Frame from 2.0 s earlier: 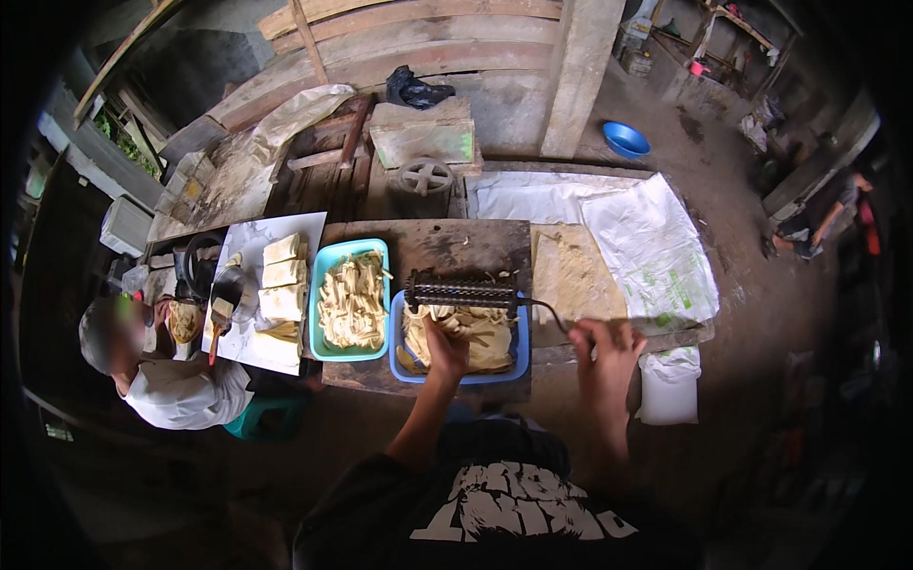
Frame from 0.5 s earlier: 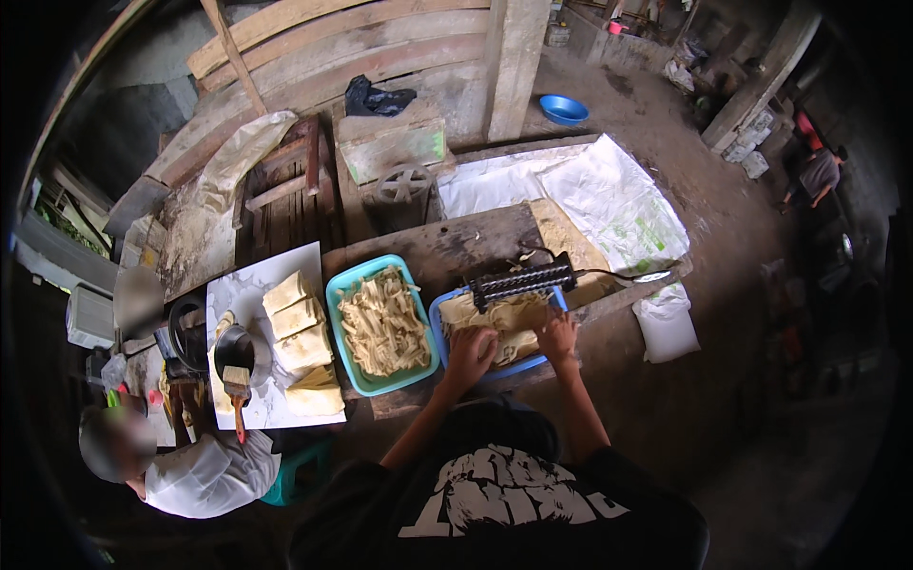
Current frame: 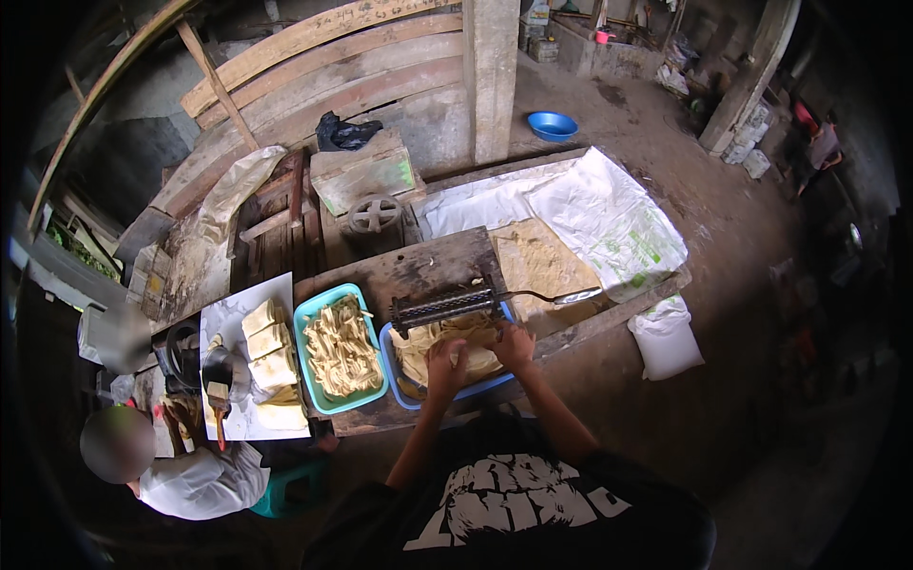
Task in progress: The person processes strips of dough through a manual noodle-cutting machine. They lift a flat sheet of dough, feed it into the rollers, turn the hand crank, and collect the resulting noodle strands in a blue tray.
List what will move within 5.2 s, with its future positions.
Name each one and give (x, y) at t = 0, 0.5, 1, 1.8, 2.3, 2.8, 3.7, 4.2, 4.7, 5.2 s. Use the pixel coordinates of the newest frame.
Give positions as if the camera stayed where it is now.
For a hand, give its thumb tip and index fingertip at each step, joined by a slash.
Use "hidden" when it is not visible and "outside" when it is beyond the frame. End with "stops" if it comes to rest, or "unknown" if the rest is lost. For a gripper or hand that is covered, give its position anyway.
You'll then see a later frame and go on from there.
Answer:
pale dough sheet: (478, 341) (483, 356) (469, 364) (486, 357) (467, 356) (465, 372) (399, 383) (392, 462) (389, 476) (392, 439)
left hand: (466, 356)/(463, 347) (479, 367)/(475, 357) (473, 382)/(457, 361) (482, 380)/(466, 350) (450, 368)/(437, 346) (435, 360)/(461, 361) (370, 393)/(340, 361) (342, 433)/(373, 410) (365, 458)/(411, 449) (359, 439)/(398, 430)
right hand: (482, 349)/(497, 333) (495, 353)/(501, 349) (480, 364)/(485, 358) (503, 355)/(508, 353) (493, 360)/(497, 356) (476, 377)/(480, 370) (443, 383)/(442, 355) (384, 463)/(381, 430) (382, 481)/(380, 450) (418, 429)/(423, 396)

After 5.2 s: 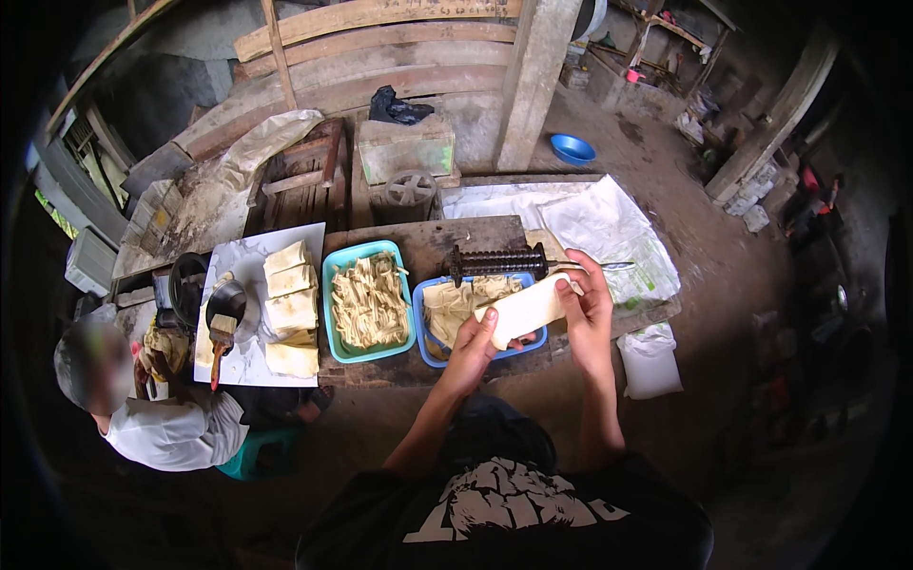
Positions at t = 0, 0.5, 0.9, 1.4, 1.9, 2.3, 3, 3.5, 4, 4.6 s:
metal hand crank of noodle cutter: (602, 265) (602, 265) (602, 265) (602, 265) (602, 265) (602, 265) (602, 265) (602, 265) (594, 263) (561, 269)
pale dough sheet: (524, 309) (543, 226) (545, 206) (542, 210) (543, 213) (547, 219) (545, 218) (548, 218) (550, 218) (556, 219)
left hand: (488, 312)/(517, 311) (512, 220)/(522, 226) (522, 215)/(513, 206) (519, 223)/(518, 209) (522, 221)/(520, 212) (520, 233)/(520, 214) (528, 221)/(520, 213) (547, 227)/(539, 218) (543, 223)/(537, 218) (548, 230)/(540, 217)
right hand: (559, 290)/(567, 261) (570, 220)/(577, 196) (567, 202)/(571, 184) (562, 208)/(563, 192) (565, 216)/(563, 200) (568, 219)/(567, 203) (570, 221)/(565, 209) (568, 222)/(565, 207) (630, 246)/(625, 225) (585, 258)/(579, 254)

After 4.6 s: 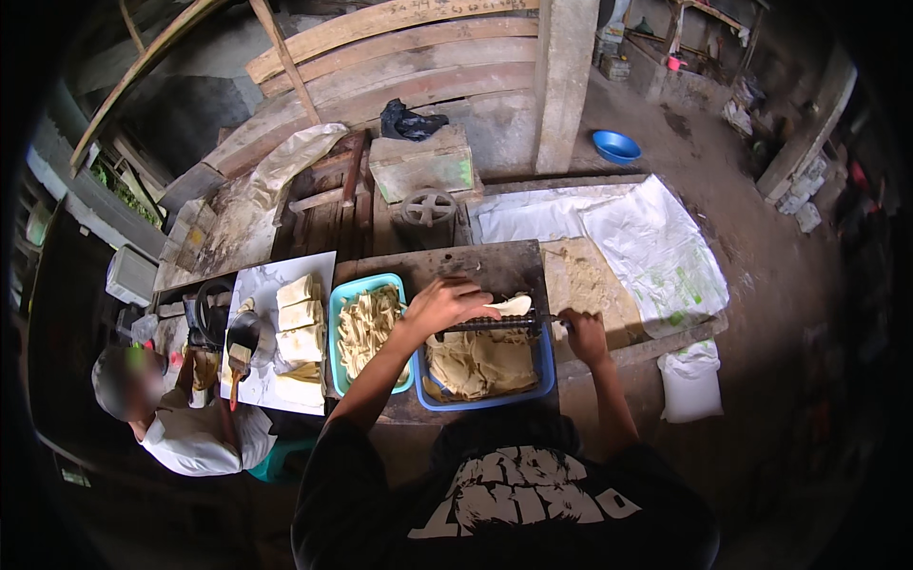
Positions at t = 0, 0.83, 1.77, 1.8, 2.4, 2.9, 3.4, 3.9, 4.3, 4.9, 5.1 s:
metal hand crank of noodle cutter: (561, 321) (569, 287) (561, 325) (561, 328) (584, 335) (565, 294) (576, 347) (555, 318) (565, 331) stops
pale dough sheet: (505, 305) (483, 311) (472, 320) (472, 320) (466, 328) (468, 338) (468, 338) (460, 345) (417, 363) (284, 325) hidden
left hand: (492, 321)/(484, 304) (442, 355)/(464, 356) (452, 322)/(482, 308) (451, 322)/(482, 307) (436, 332)/(468, 304) (447, 323)/(466, 311) (446, 323)/(461, 314) (441, 336)/(455, 330) (401, 352)/(416, 347) (286, 330)/(292, 331) (291, 367)/(290, 364)
right hand: (569, 330)/(561, 325) (574, 264)/(574, 263) (558, 339)/(557, 344) (559, 344)/(559, 348) (580, 356)/(588, 343) (556, 285)/(557, 284) (582, 376)/(582, 377) (550, 297)/(546, 295) (493, 357)/(486, 349) (328, 391)/(319, 385) (320, 400)/(313, 393)

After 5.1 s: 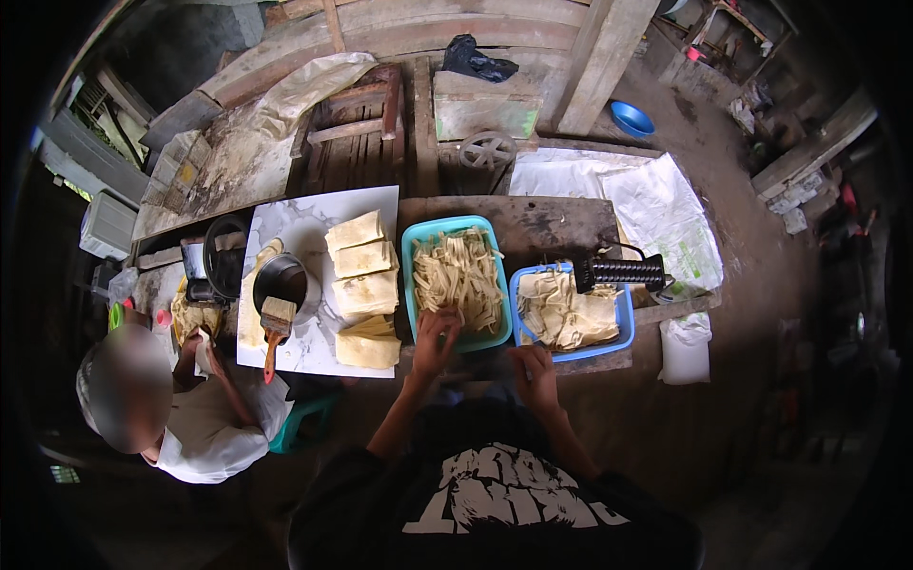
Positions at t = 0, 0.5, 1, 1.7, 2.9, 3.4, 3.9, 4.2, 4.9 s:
pale dough sheet: hidden hidden (619, 305) (662, 301) (652, 331) (692, 350) (706, 287) (717, 276) (719, 281)
left hand: (453, 328)/(453, 324) (433, 342)/(431, 323) (578, 349)/(581, 337) (658, 300)/(652, 291) (649, 338)/(646, 315) (679, 373)/(679, 331) (708, 296)/(705, 283) (726, 293)/(722, 273) (721, 286)/(717, 275)
right hand: (518, 366)/(512, 359) (497, 372)/(492, 364) (614, 328)/(620, 314) (660, 307)/(669, 297) (661, 322)/(663, 318) (702, 342)/(704, 329) (725, 293)/(725, 281) (729, 281)/(729, 270) (721, 317)/(716, 309)

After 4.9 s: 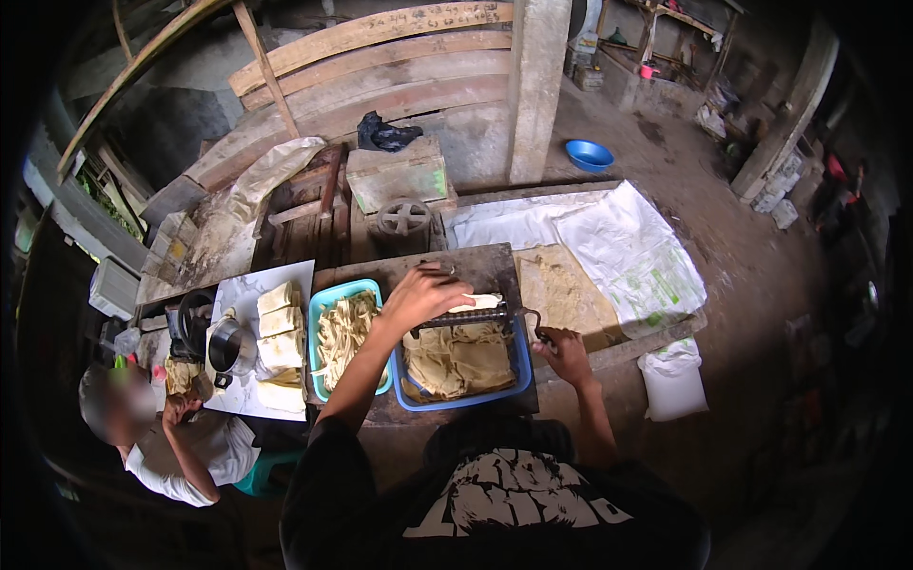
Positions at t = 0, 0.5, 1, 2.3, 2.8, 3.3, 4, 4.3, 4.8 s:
metal hand crank of noodle cutter: (538, 329) (548, 288) (540, 330) (542, 328) (545, 300) (560, 293) stops
pale dough sheet: (475, 302) (468, 305) (452, 304) (458, 332) (443, 345) (296, 346) hidden hidden hidden
pale dough sheet: hidden hidden hidden hidden hidden hidden hidden (404, 352) (441, 353)
left hand: (469, 308)/(465, 296) (457, 306)/(445, 296) (440, 336)/(468, 332) (435, 313)/(450, 300) (428, 331)/(441, 338) (298, 356)/(304, 364) (292, 376)/(289, 369) (348, 384)/(347, 378) (429, 372)/(427, 363)
right hand: (540, 346)/(542, 338) (556, 285)/(557, 275) (535, 349)/(536, 343) (542, 325)/(545, 332) (542, 244)/(547, 237) (322, 379)/(317, 371) (353, 379)/(356, 371) (407, 361)/(412, 344) (442, 364)/(448, 343)

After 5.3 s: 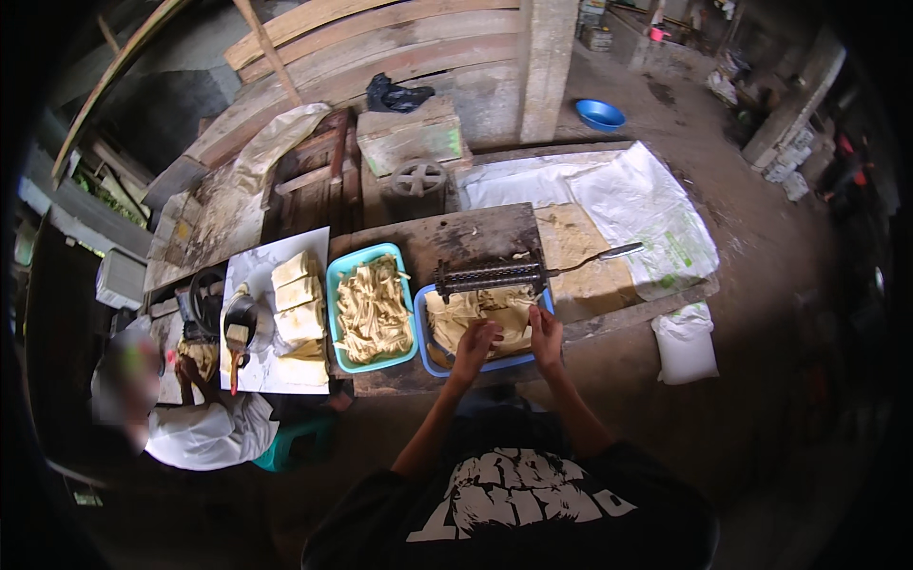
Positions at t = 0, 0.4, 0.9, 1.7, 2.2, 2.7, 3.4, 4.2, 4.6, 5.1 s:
metal hand crank of noodle cutter: (592, 258) (592, 258) (592, 258) (592, 258) (592, 258) (592, 258) (592, 258) (580, 270) (566, 287) (582, 248)
pale dough sheet: (508, 323) (500, 326) (475, 338) (480, 326) (498, 342) (479, 289) (501, 263) (518, 272) (515, 267) (500, 275)
left hand: (492, 333)/(494, 326) (498, 336)/(491, 324) (465, 350)/(456, 337) (413, 328)/(415, 327) (453, 350)/(427, 313) (448, 323)/(433, 288) (496, 287)/(486, 263) (521, 277)/(512, 263) (513, 280)/(500, 268) (495, 303)/(516, 301)
right hand: (531, 312)/(524, 321) (500, 328)/(500, 322) (463, 343)/(467, 345) (530, 334)/(520, 331) (476, 338)/(478, 334) (464, 288)/(464, 278) (530, 268)/(527, 257) (594, 248)/(590, 234) (573, 305)/(570, 302) (600, 232)/(596, 223)

